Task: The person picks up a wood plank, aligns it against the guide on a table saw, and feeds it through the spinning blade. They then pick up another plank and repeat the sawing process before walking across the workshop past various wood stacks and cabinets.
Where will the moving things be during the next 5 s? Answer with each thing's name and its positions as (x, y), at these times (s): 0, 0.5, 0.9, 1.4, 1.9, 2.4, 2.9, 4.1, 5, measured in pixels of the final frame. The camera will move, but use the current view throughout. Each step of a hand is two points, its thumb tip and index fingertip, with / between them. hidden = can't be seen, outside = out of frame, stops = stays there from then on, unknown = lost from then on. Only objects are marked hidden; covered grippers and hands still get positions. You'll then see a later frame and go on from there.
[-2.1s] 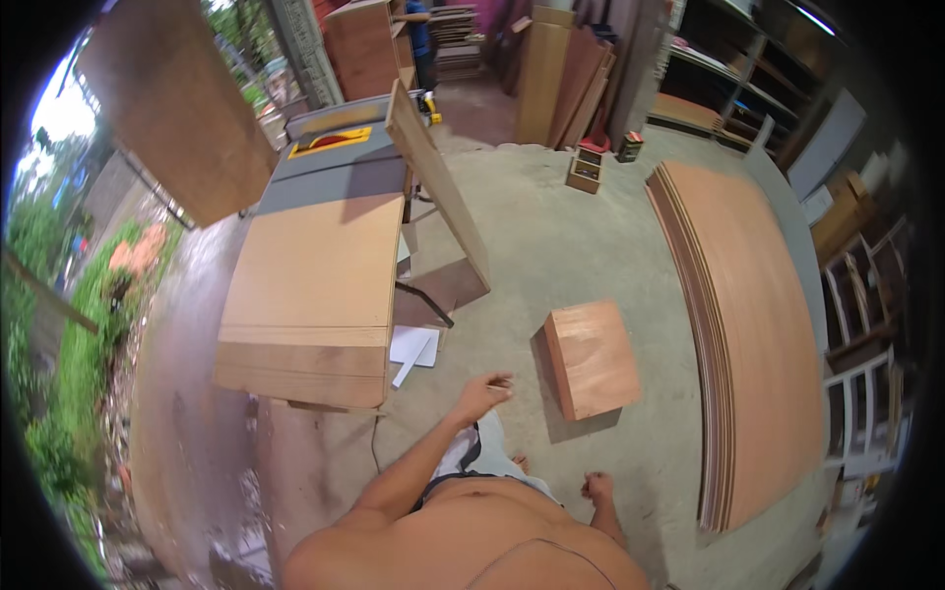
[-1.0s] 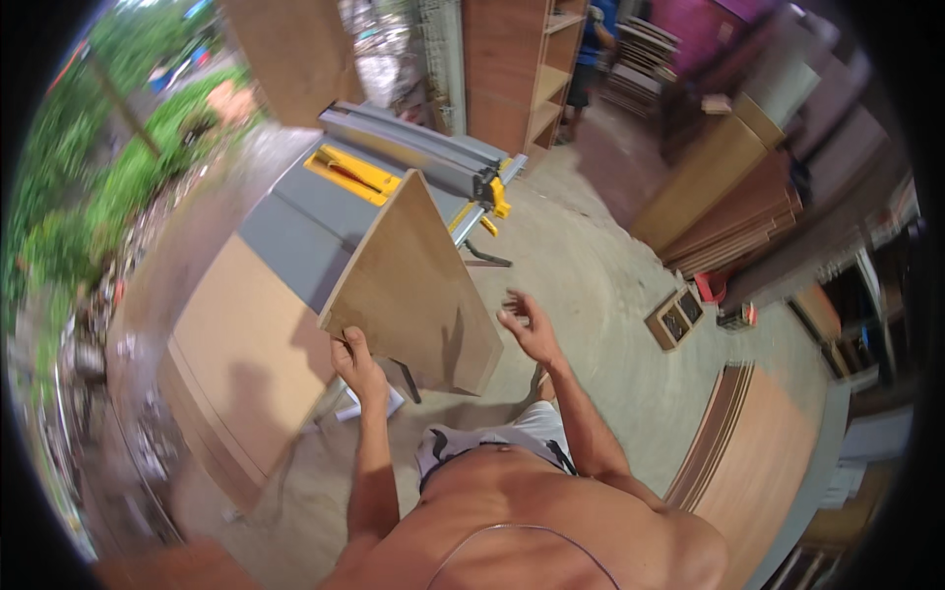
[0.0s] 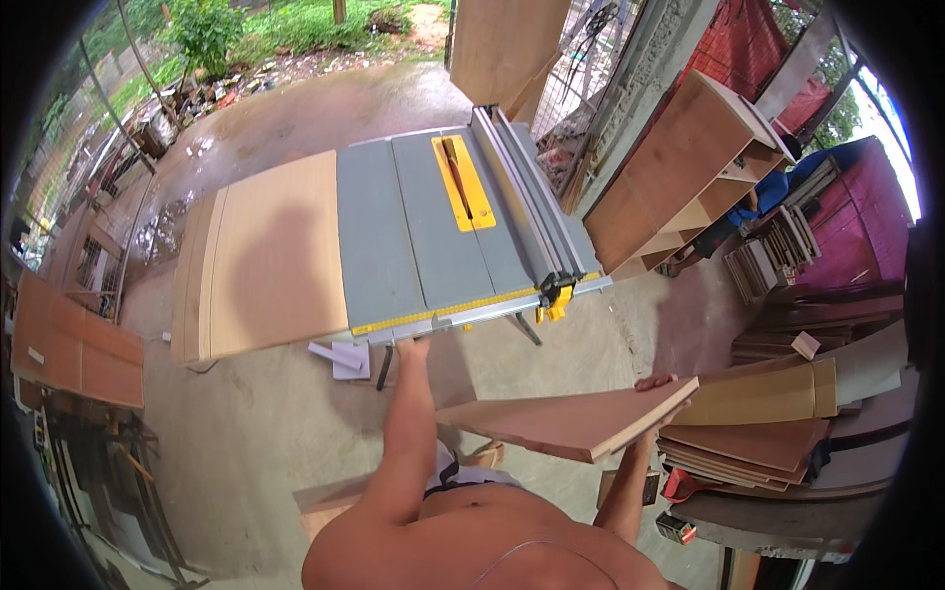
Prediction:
long brown plywood plank: (569, 422) (569, 422) (570, 406) (576, 399) (573, 403) (573, 405) (548, 405) (558, 326) (495, 424)
left hand: (397, 317)/(404, 312) (406, 318)/(407, 318) (409, 320)/(408, 319) (399, 315)/(404, 311) (392, 321)/(399, 315) (399, 321)/(404, 314) (470, 420)/(468, 398) (540, 449)/(539, 417) (448, 436)/(460, 435)
right hand: (691, 407)/(664, 379) (690, 416)/(667, 391) (692, 399)/(669, 378) (695, 392)/(670, 377) (694, 398)/(672, 380) (694, 403)/(666, 386) (598, 392)/(591, 381) (754, 503)/(781, 493) outside

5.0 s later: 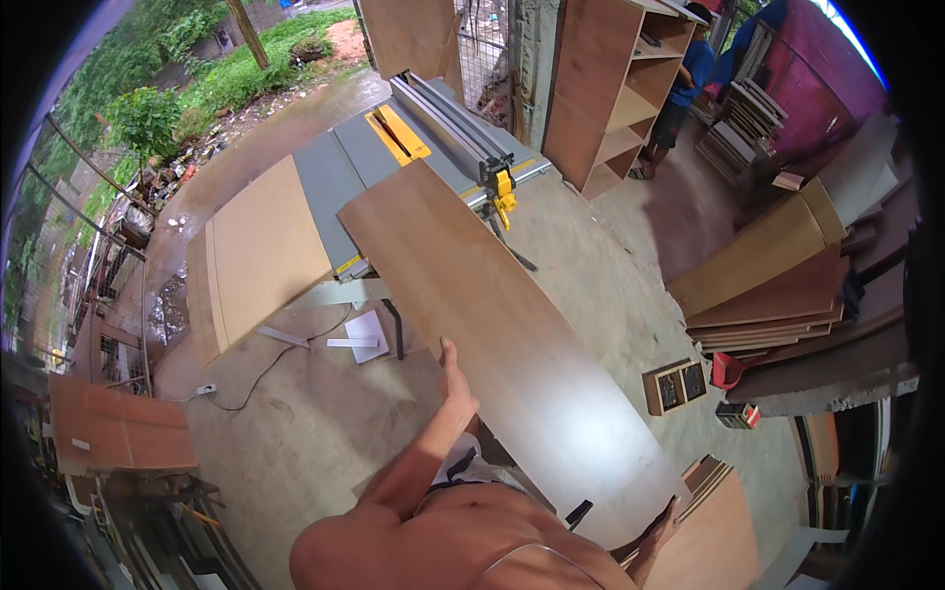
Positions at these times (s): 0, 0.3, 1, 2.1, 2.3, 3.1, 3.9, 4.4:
long brown plywood plank: (509, 347) (515, 341) (555, 402) (625, 462) (635, 480) (542, 384) (524, 367) (516, 327)
left hand: (445, 340)/(464, 346) (461, 322)/(476, 324) (432, 293)/(403, 285) (649, 419)/(659, 374) (674, 520)/(705, 486) (629, 476)/(657, 441) (421, 279)/(393, 273) (438, 265)/(393, 258)
right hand: (681, 498)/(669, 493) (674, 500)/(671, 493) (674, 502)/(663, 506) (698, 476)/(670, 472) (704, 479)/(676, 478) (691, 509)/(678, 499) (678, 510)/(676, 505) (674, 486)/(675, 491)

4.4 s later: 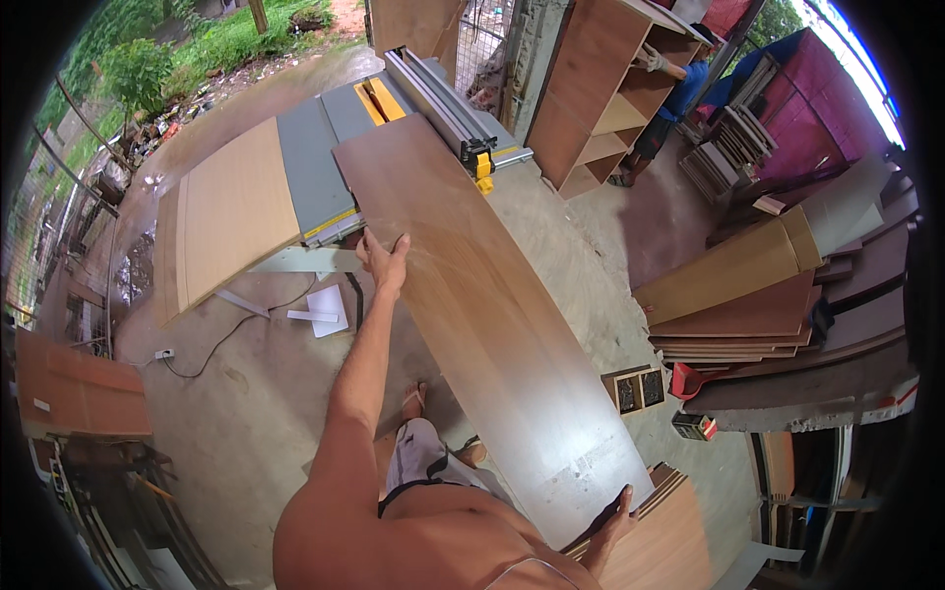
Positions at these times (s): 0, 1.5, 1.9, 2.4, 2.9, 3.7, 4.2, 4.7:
long brown plywood plank: (480, 310) (465, 279) (463, 275) (461, 269) (458, 262) (451, 251) (445, 239) (440, 225)
left hand: (407, 240)/(363, 229) (408, 230)/(364, 220) (406, 225)/(362, 215) (403, 217)/(361, 208) (397, 208)/(357, 197) (391, 194)/(357, 184) (386, 185)/(353, 175) (380, 175)/(348, 165)
right hand: (630, 488)/(630, 492) (629, 475)/(623, 480) (629, 470)/(623, 478) (623, 461)/(621, 461) (618, 451)/(619, 453) (612, 435)/(606, 439) (605, 424)/(598, 427) (596, 409)/(592, 410)

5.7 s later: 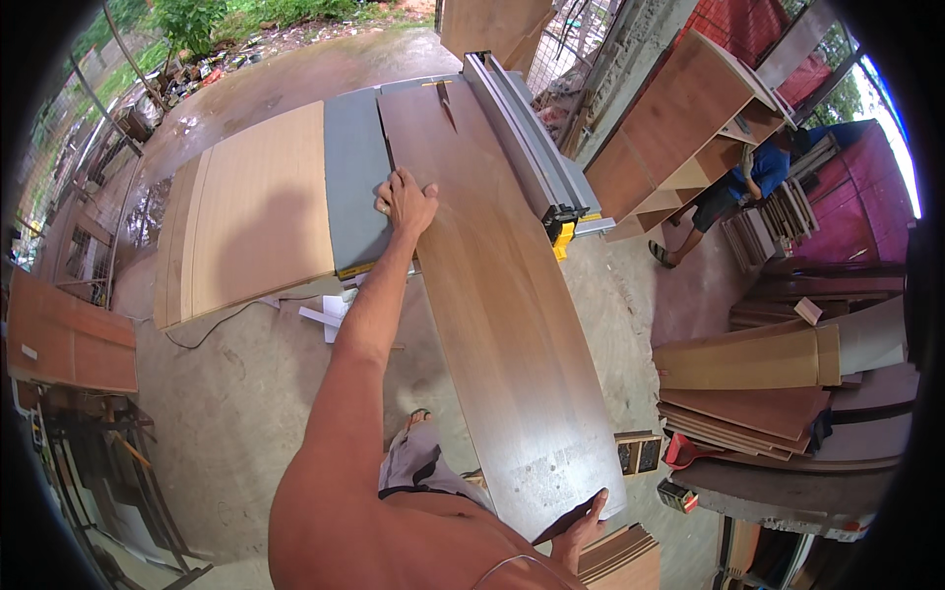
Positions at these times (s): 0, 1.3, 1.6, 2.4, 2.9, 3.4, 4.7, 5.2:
long brown plywood plank: (493, 270) (485, 257) (486, 251) (497, 295) (504, 318) (499, 299) (481, 249) (470, 230)
left hand: (433, 190)/(398, 171) (424, 172)/(392, 155) (426, 166)/(393, 149) (506, 413)/(467, 365) (517, 496)/(492, 440) (515, 504)/(505, 444) (501, 461)/(488, 392) (492, 434)/(478, 362)
right hand: (606, 492)/(597, 488) (603, 474)/(594, 469) (602, 468)/(594, 463) (556, 489)/(599, 453) (563, 472)/(552, 443) (570, 475)/(549, 448) (563, 436)/(537, 400) (555, 411)/(529, 372)

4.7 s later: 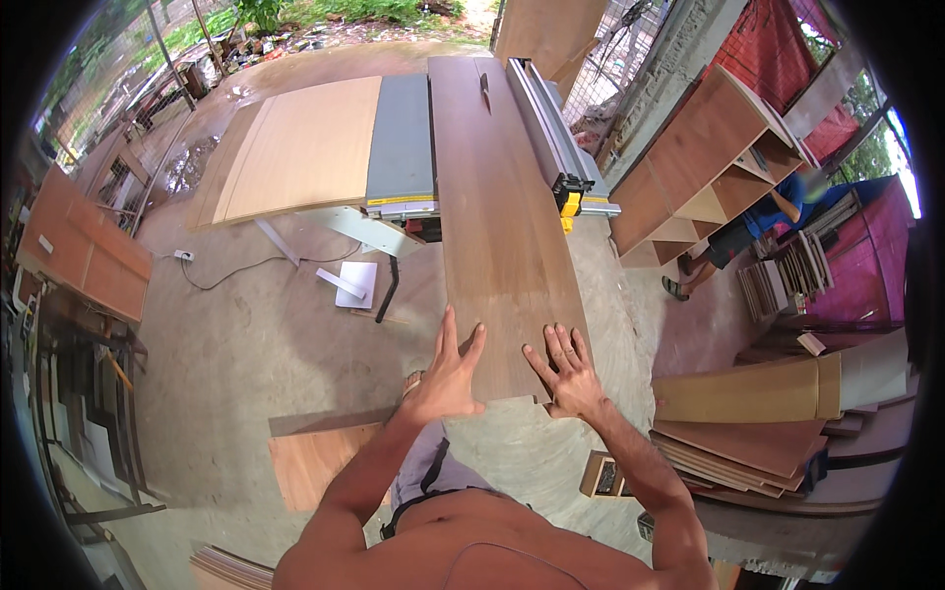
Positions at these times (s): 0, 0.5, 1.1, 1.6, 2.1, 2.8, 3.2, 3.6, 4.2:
long brown plywood plank: (495, 196) (488, 180) (487, 173) (484, 159) (483, 149) (481, 135) (479, 128) (479, 123) (477, 115)
left hand: (481, 407)/(479, 327) (477, 379)/(475, 299) (476, 364)/(475, 284) (473, 344)/(472, 265) (471, 320)/(470, 241) (469, 293)/(465, 217) (466, 282)/(464, 207) (464, 269)/(462, 197) (460, 248)/(459, 180)
right hand: (549, 403)/(527, 349) (544, 375)/(522, 321) (543, 361)/(521, 305) (537, 339)/(518, 286) (531, 311)/(515, 261) (528, 286)/(518, 231) (528, 274)/(518, 221) (523, 262)/(515, 210) (517, 243)/(511, 193)

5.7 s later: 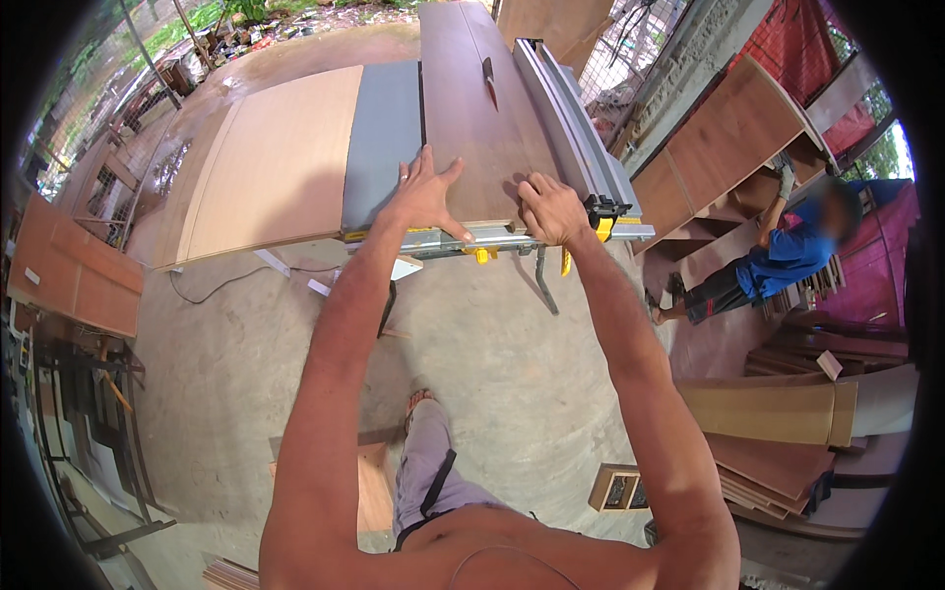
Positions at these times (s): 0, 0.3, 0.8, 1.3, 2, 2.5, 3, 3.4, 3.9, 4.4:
left hand: (460, 244)/(456, 160) (459, 235)/(453, 154) (461, 234)/(454, 153) (468, 237)/(455, 158) (460, 217)/(437, 176) (459, 207)/(438, 159) (458, 191)/(434, 145) (455, 180)/(437, 135) (459, 178)/(433, 134) (457, 172)/(435, 131)
right hand: (524, 210)/(524, 194) (523, 201)/(519, 184) (527, 199)/(520, 180) (550, 227)/(554, 185) (545, 221)/(556, 187) (548, 206)/(558, 186) (555, 191)/(556, 198) (546, 183)/(551, 178) (543, 181)/(551, 174) (543, 173)/(550, 173)

